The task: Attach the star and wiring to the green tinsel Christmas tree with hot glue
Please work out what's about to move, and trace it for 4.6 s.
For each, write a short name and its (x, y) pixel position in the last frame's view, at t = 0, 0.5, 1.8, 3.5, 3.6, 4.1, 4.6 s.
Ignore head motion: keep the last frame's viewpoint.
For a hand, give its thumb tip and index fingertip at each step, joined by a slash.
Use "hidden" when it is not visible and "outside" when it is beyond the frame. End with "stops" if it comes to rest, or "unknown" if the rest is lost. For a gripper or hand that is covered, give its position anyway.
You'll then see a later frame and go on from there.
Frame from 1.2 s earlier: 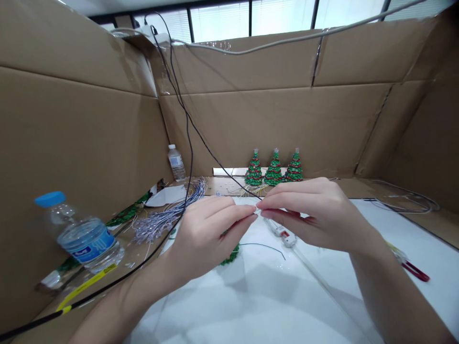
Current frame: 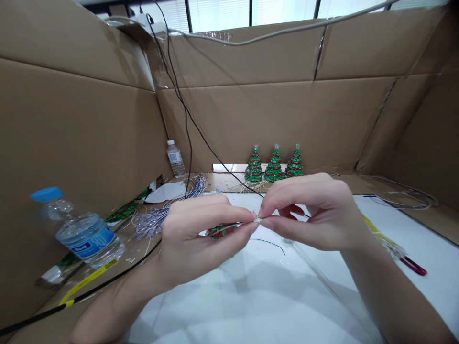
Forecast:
green and white LED wire: (255, 221) (258, 226) (275, 164) (310, 141) (303, 162) (285, 138) (342, 177)
left hand: (254, 225)/(257, 225) (256, 231)/(257, 235) (239, 201)/(244, 200) (236, 196)/(246, 199) (235, 196)/(246, 197) (215, 176)/(223, 165) (247, 210)/(258, 206)
right hand: (264, 222)/(268, 228) (264, 229)/(270, 234) (313, 160)/(318, 156) (393, 107)/(375, 108) (365, 114)/(360, 117) (324, 150)/(308, 161) (269, 197)/(291, 212)

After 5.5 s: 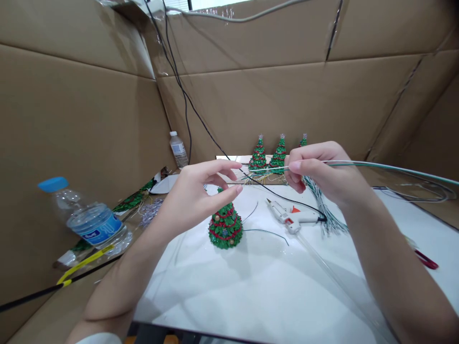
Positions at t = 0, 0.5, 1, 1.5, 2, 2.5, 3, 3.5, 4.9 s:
green and white LED wire: (351, 163) (348, 166) (343, 177) (343, 202) (341, 238) (324, 249) (327, 246) (319, 248) (283, 245)
left hand: (242, 189)/(243, 173) (241, 186)/(246, 188) (239, 186)/(244, 189) (234, 185)/(241, 188) (224, 177)/(225, 178) (225, 181)/(227, 184) (224, 181)/(226, 183) (225, 182)/(227, 183) (221, 181)/(226, 185)
right hand: (284, 164)/(303, 186) (280, 167)/(297, 189) (265, 173)/(281, 191) (254, 179)/(256, 186) (249, 194)/(247, 198) (243, 195)/(241, 199) (240, 205)/(240, 210) (235, 196)/(233, 197) (231, 200)/(232, 204)

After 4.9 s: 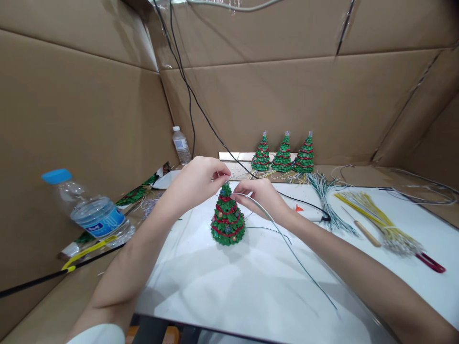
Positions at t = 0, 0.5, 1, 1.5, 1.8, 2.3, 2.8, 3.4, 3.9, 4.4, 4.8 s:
green and white LED wire: (287, 244) (319, 248) (286, 239) (283, 235) (281, 236) (274, 239) (276, 241) (281, 234) (303, 227) (302, 234) (299, 223)
right hand: (235, 197)/(235, 200) (239, 189)/(247, 200) (239, 193)/(244, 202) (238, 194)/(233, 198) (236, 196)/(232, 198) (236, 196)/(234, 199) (234, 195)/(236, 194) (232, 193)/(235, 196) (232, 191)/(237, 189) (229, 192)/(233, 195) (229, 194)/(230, 195)

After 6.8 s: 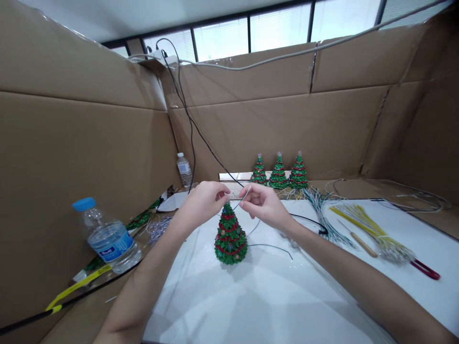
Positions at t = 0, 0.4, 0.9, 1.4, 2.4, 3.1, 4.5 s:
green tinsel Christmas tree: (230, 237) (230, 233) (231, 232) (231, 230) (230, 231) (233, 236) (236, 246)
green and white LED wire: (245, 197) (237, 199) (238, 196) (237, 198) (236, 200) hidden hidden
right hand: (240, 203)/(241, 199) (241, 200)/(238, 201) (244, 201)/(238, 198) (242, 201)/(239, 200) (238, 207)/(238, 207) (237, 209)/(237, 206) (238, 218)/(241, 223)

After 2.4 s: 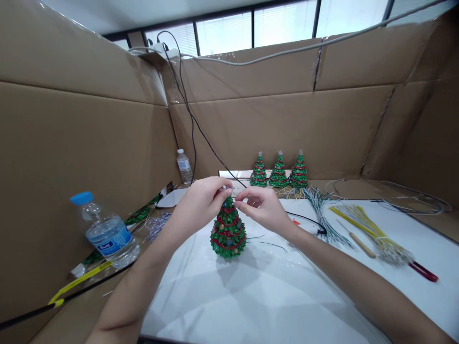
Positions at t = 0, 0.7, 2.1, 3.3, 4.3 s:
green tinsel Christmas tree: (228, 229) (231, 234) (234, 244) (235, 243) (237, 237)
left hand: (230, 188)/(232, 193) (231, 190)/(235, 194) (234, 194)/(236, 196) (235, 198)/(238, 202) (238, 201)/(239, 204)
right hand: (236, 205)/(236, 206) (236, 208)/(236, 205) (237, 216)/(240, 222) (245, 201)/(234, 206) (305, 224)/(294, 218)

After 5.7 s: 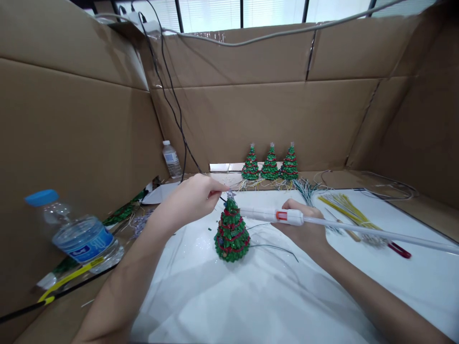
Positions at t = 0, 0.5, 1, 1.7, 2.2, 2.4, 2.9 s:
white hot glue gun: (281, 217) (280, 217) (282, 217) (282, 217) (281, 220) (281, 222) (279, 230)
right hand: (272, 215)/(287, 220) (273, 214)/(287, 221) (275, 214)/(288, 221) (277, 215)/(289, 221) stops

